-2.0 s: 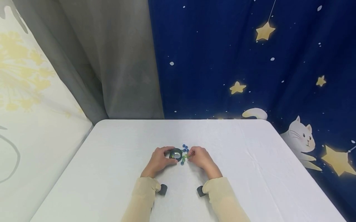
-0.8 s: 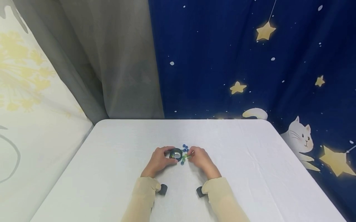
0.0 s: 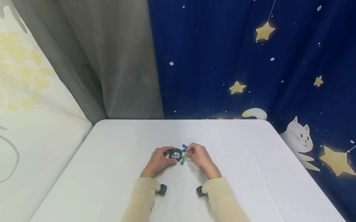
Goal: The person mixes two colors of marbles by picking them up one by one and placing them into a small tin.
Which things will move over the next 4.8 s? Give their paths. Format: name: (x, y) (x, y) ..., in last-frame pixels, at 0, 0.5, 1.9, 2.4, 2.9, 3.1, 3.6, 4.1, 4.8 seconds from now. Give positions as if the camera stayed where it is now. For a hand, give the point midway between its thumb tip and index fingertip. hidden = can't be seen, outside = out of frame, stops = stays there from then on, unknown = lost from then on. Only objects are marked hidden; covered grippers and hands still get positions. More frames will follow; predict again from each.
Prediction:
green glass marble: (187, 152) (185, 150) (182, 150) (181, 150) (180, 148) (177, 153) hidden hidden hidden
right hand: (184, 153) (181, 152) (178, 151) (178, 149) (177, 149) (177, 148) (181, 147) (184, 151) (185, 154)

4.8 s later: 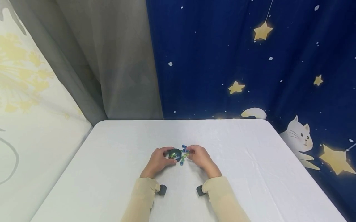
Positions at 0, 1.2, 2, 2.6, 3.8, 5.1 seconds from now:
green glass marble: (187, 157) (188, 155) (188, 154) (188, 152) (184, 150) (180, 151)
right hand: (184, 153) (183, 156) (183, 156) (184, 152) (179, 149) (176, 152)

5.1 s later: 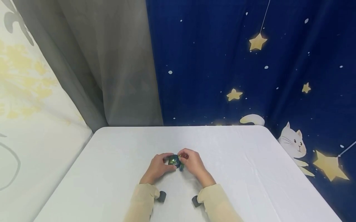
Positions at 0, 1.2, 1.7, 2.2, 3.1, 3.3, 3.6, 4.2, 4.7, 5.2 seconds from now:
right hand: (175, 157) (175, 155) (178, 156) (179, 157) (180, 161) (181, 162) (181, 163) (180, 164) (181, 165) (183, 166)

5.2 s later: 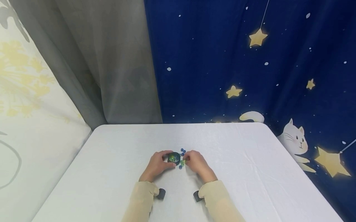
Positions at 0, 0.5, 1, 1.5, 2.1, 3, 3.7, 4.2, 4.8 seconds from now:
green glass marble: (184, 160) (185, 159) (184, 156) (183, 154) (181, 152) (179, 150) (176, 157) hidden hidden
right hand: (182, 162) (181, 160) (181, 157) (179, 154) (177, 153) (176, 151) (177, 149) (180, 149) (182, 154)

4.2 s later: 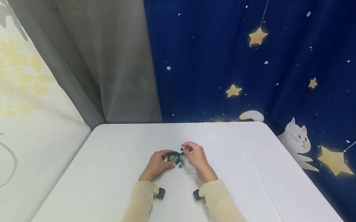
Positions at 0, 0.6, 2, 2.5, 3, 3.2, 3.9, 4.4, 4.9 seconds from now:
right hand: (180, 149) (181, 153) (180, 158) (182, 156) (181, 153) (181, 152) (181, 149) stops

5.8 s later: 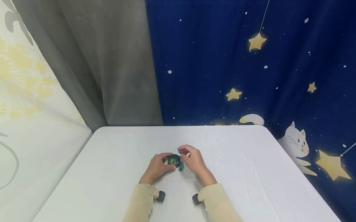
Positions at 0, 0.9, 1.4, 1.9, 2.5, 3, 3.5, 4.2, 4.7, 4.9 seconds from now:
blue glass marble: (180, 151) (176, 158) hidden hidden hidden hidden hidden hidden hidden hidden
right hand: (176, 153) (176, 152) (177, 152) (178, 155) (180, 162) (180, 166) (181, 167) (181, 167) (181, 165) (180, 164)

